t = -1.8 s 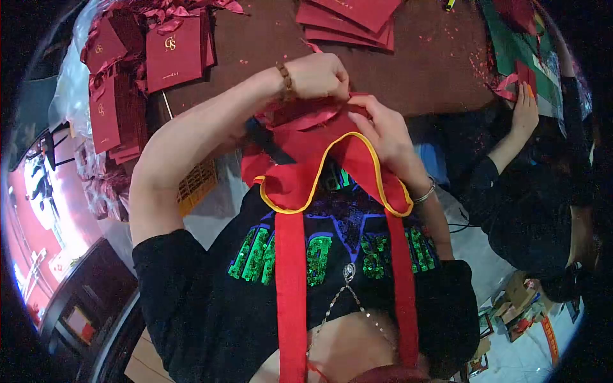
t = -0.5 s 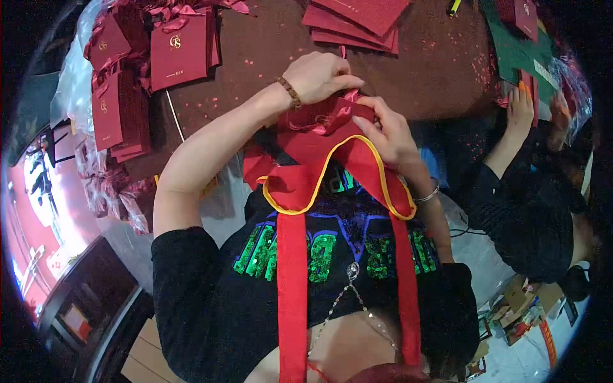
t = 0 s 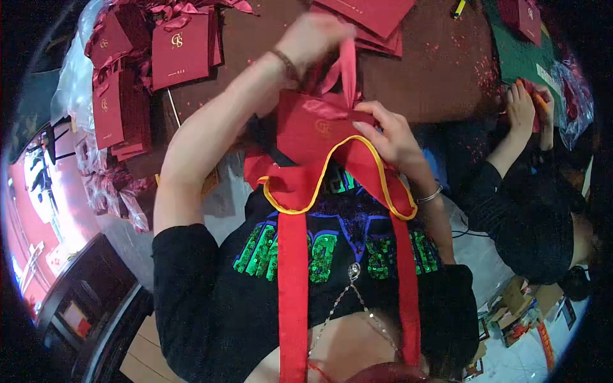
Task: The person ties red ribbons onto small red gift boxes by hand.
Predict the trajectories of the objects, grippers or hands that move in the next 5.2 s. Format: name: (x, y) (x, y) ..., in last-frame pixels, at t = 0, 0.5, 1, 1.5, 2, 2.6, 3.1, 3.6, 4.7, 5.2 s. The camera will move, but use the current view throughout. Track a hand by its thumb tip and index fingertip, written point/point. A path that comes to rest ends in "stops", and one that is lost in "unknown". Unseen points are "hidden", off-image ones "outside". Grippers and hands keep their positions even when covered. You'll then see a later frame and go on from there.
red paper gift bag with ribbon handles: (321, 129) (317, 88) (287, 83) (174, 46) stops
red paper gift bag with gold logo: (369, 12) (369, 12) (369, 12) (369, 12) (369, 12) (371, 13) (355, 82) (343, 91) (340, 95) (337, 96)
red satin ribbon: hidden hidden hidden hidden outside outside outside (268, 14) (269, 21) (272, 22)
left hand: (358, 42)/(349, 52) (290, 84)/(287, 50) (253, 118)/(253, 68) (185, 54)/(173, 32) (310, 1)/outside (318, 5)/outside outside (307, 56)/(306, 51) (321, 53)/(313, 55) (318, 60)/(309, 63)
right hand: (357, 124)/(356, 105) (359, 95)/(364, 73) (338, 57)/(337, 55) (341, 54)/(339, 45) outside outside (359, 36)/(360, 31) (340, 48)/(340, 42) (340, 60)/(336, 48) (339, 66)/(333, 52)

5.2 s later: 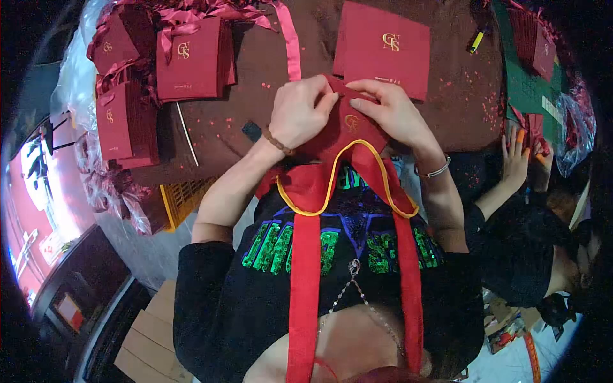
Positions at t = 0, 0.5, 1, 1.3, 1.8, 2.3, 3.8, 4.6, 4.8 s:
red paper gift bag with gold logo: (347, 124) (347, 127) (347, 128) (340, 131) (327, 140) (327, 143) (334, 137) (350, 132) (349, 133)
red satin ribbon: (292, 51) (293, 53) (291, 53) (290, 53) (290, 44) (289, 48) (276, 87) (306, 94) (311, 88)
left hand: (336, 97)/(326, 98) (336, 103)/(326, 103) (336, 103)/(328, 104) (334, 98)/(319, 97) (317, 107)/(318, 103) (305, 115)/(310, 113) (287, 35)/(272, 27) (350, 119)/(348, 113) (349, 118)/(348, 108)
right hand: (354, 103)/(349, 86) (353, 107)/(346, 92) (354, 108)/(348, 90) (350, 113)/(345, 96) (335, 121)/(337, 108) (331, 124)/(332, 113) (367, 133)/(368, 119) (371, 118)/(365, 104) (370, 118)/(365, 105)

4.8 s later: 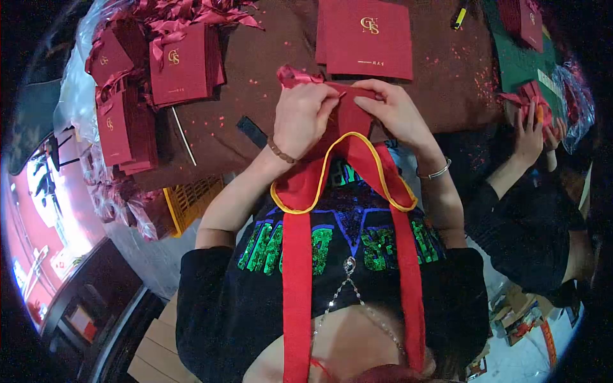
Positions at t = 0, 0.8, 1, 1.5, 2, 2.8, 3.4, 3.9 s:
red paper gift bag with gold logo: (340, 120) (340, 120) (341, 120) (343, 126) (317, 133) (321, 139) (316, 136) (315, 135)
red satin ribbon: (294, 77) (293, 78) (292, 80) (298, 87) (309, 121) (322, 126) (325, 106) (305, 117)
left hand: (335, 102)/(333, 93) (337, 102)/(332, 98) (338, 102)/(332, 99) (347, 114)/(344, 110) (323, 99)/(320, 96) (335, 101)/(330, 104) (303, 111)/(308, 102) (286, 80)/(287, 66)
right hand: (358, 101)/(352, 90) (353, 104)/(348, 92) (352, 104)/(349, 90) (356, 116)/(351, 101) (340, 116)/(341, 104) (346, 124)/(348, 112) stops

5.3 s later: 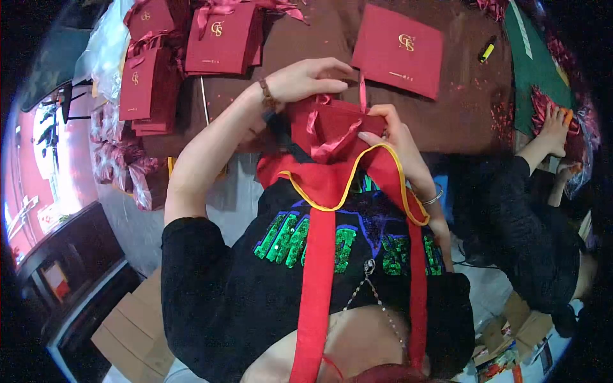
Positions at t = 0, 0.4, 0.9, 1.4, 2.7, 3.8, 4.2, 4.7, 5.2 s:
red paper gift bag with gold logo: (335, 131) (336, 129) (342, 118) (348, 91) (353, 126) (361, 131) stops
red satin ribbon: (326, 148) (325, 142) (366, 57) (350, 30) (351, 70) (369, 88) (371, 88) stops
red satin ribbon: hidden hidden hidden hidden (261, 51) (284, 78) (284, 81) stops
left hand: (346, 75)/(353, 70) (369, 83)/(358, 89) (338, 41)/(354, 43) (310, 66)/(314, 70) (194, 39)/(202, 23) (353, 110)/(348, 108) (354, 111)/(347, 109) (354, 113)/(347, 111) (360, 111)/(351, 111)
right hand: (361, 133)/(369, 114) (361, 132)/(366, 110) (379, 120)/(393, 95) (409, 81)/(405, 61) (361, 103)/(361, 89) (373, 111)/(371, 103) (374, 115)/(372, 104) stops

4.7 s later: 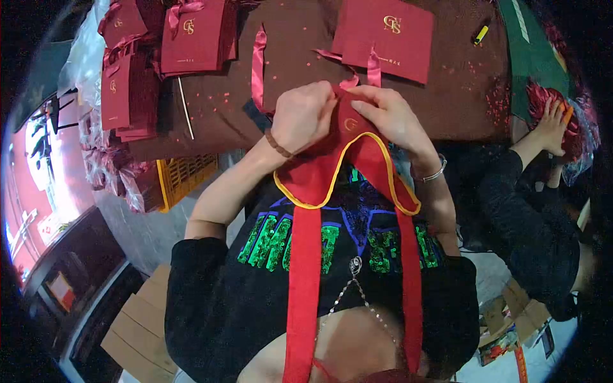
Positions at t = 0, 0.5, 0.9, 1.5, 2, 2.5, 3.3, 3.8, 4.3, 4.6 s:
red satin ribbon: (352, 74) (355, 74) (355, 74) (357, 76) (357, 78) (360, 76) (363, 77) (384, 72) stops

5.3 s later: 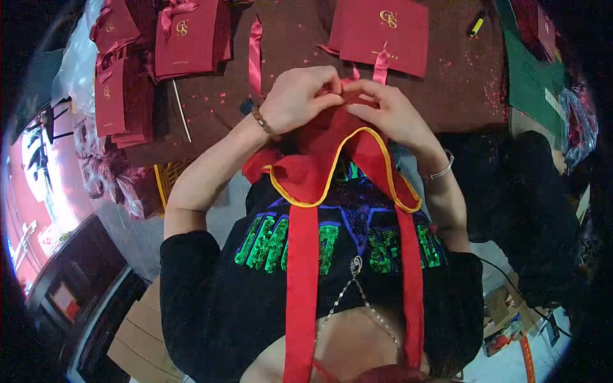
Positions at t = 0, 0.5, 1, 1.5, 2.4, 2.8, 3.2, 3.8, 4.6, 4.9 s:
red paper gift bag with gold logo: (335, 123) (325, 129) (328, 127) (327, 124) (331, 112) (341, 113) (346, 116) (347, 119) (331, 130) (327, 130)
red satin ribbon: (379, 67) (369, 69) (366, 70) (356, 71) (358, 57) (354, 60) (357, 63) (364, 67) (356, 72) (353, 64)
red satin ribbon: (255, 67) (290, 105) (290, 105) (264, 62) (272, 95) (274, 94) (282, 101) (292, 106) (336, 113) (313, 115)
left hand: (340, 98)/(331, 92) (332, 88)/(326, 88) (335, 91)/(332, 93) (326, 96)/(323, 86) (265, 37)/(255, 33) (338, 92)/(337, 85) (347, 101)/(348, 96) (363, 107)/(358, 104) (351, 99)/(344, 92) (346, 98)/(337, 98)
right hand: (352, 109)/(346, 90) (342, 115)/(344, 101) (343, 120)/(342, 106) (349, 111)/(356, 95) (367, 96)/(365, 84) (363, 99)/(364, 89) (364, 105)/(366, 94) (370, 112)/(368, 100) (364, 118)/(364, 106) (362, 117)/(362, 105)

